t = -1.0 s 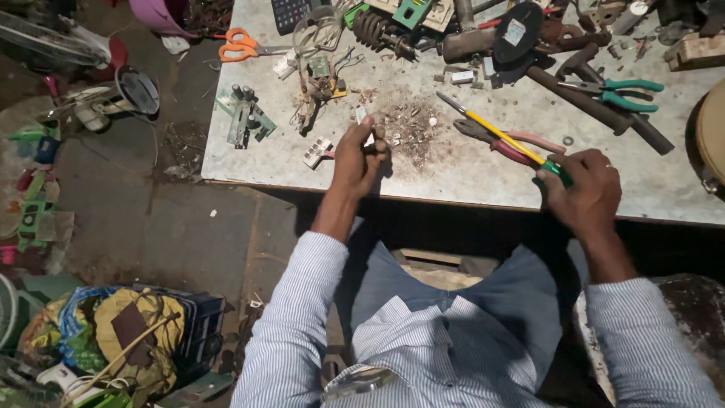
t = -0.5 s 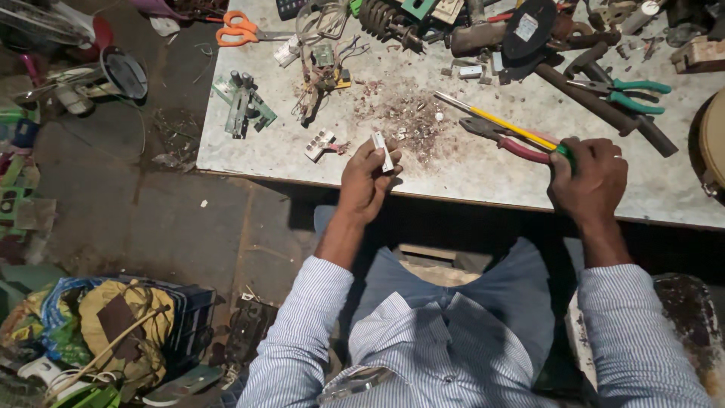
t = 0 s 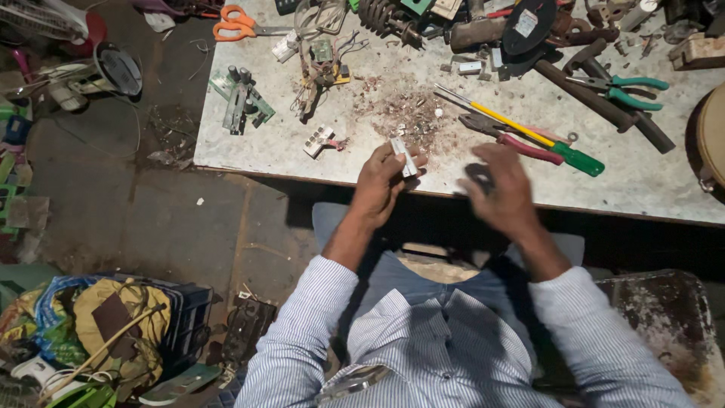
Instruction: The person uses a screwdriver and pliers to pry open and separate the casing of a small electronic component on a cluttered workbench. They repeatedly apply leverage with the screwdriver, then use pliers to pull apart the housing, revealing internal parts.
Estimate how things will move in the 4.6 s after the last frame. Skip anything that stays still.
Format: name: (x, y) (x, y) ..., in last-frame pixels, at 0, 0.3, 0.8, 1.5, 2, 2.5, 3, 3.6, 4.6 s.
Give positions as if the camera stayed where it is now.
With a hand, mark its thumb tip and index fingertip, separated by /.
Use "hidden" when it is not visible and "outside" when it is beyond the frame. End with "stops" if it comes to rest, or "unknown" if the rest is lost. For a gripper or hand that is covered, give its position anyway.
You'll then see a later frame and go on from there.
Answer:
small finned aluminium heat sink: (401, 158) (414, 164) (406, 159) (404, 158) (390, 153) (382, 155) (386, 154) (385, 150) (405, 153)
small finned aluminium heat sink: (408, 156) (421, 161) (433, 151) (440, 146) (454, 135) (452, 137) (450, 136) stops
left hand: (402, 153)/(408, 144) (415, 160)/(422, 148) (398, 155)/(422, 142) (394, 154)/(423, 141) (378, 150)/(399, 132) (367, 140)/(401, 130) (364, 139)/(397, 132) (360, 139)/(403, 125) (410, 166)/(404, 124)
right hand: (463, 180)/(477, 150) (422, 191)/(424, 135) (436, 179)/(439, 119) (442, 175)/(447, 121) (444, 163)/(466, 114) (447, 163)/(466, 117) (446, 163)/(466, 122) (452, 160)/(465, 130) (424, 181)/(426, 173)

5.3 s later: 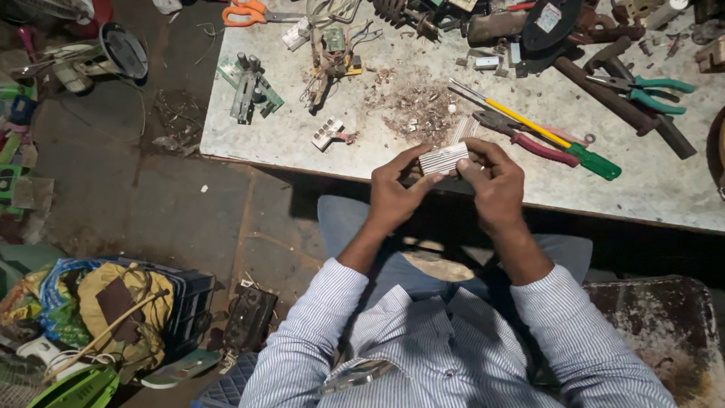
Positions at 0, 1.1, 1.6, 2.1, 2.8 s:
small finned aluminium heat sink: (443, 159) (301, 29) stops
small finned aluminium heat sink: (463, 130) (463, 130) (463, 130) (473, 140) (428, 116)
left hand: (440, 177)/(429, 143) (292, 35)/(290, 34) (340, 61)/(339, 61) (477, 154)/(464, 122) (418, 123)/(427, 108)
right hand: (460, 163)/(462, 142) (489, 162)/(499, 145) stops

